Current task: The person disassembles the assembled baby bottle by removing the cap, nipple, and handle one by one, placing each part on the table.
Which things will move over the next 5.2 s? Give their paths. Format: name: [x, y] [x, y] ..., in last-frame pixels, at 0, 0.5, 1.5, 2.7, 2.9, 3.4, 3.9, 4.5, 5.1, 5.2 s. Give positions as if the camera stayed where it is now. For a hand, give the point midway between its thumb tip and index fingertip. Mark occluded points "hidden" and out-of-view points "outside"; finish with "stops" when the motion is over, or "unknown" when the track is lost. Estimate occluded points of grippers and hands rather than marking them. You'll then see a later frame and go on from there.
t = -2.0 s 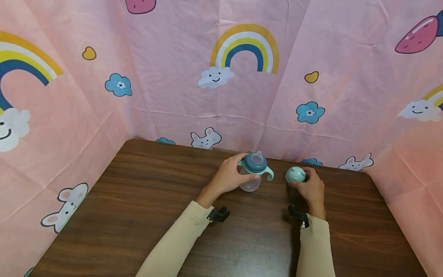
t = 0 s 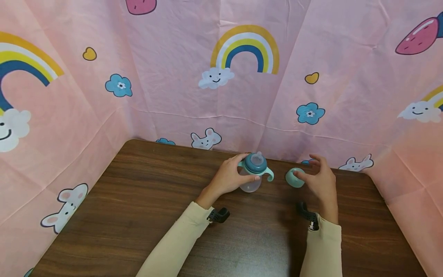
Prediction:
right hand: [295, 162] [281, 155] [249, 162] stops

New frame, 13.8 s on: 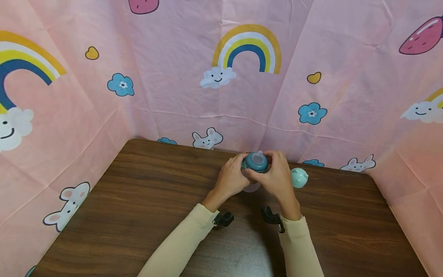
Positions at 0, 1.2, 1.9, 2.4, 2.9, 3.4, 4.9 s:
right hand: [248, 162] [249, 162] [248, 160] [246, 161] [247, 161] [247, 160] [255, 156]

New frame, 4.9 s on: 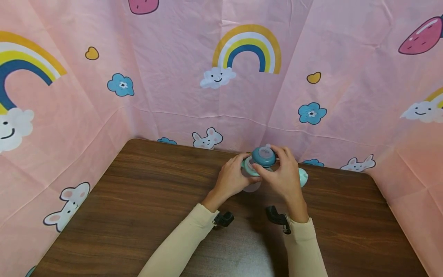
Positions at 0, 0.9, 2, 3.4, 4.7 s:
clear nipple with blue collar: [264, 155] [285, 156] [284, 164] [275, 172] [273, 173]
right hand: [255, 156] [276, 155] [274, 163] [267, 171] [265, 173]

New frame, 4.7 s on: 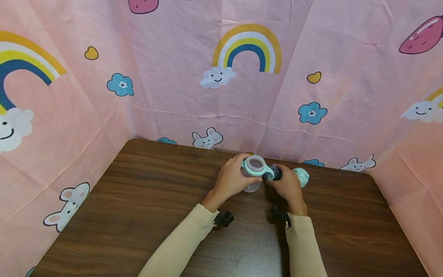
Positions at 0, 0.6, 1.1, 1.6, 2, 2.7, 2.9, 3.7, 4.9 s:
right hand: [265, 173] [265, 173] [266, 173] [270, 169] [275, 164] [265, 169] [262, 171] stops

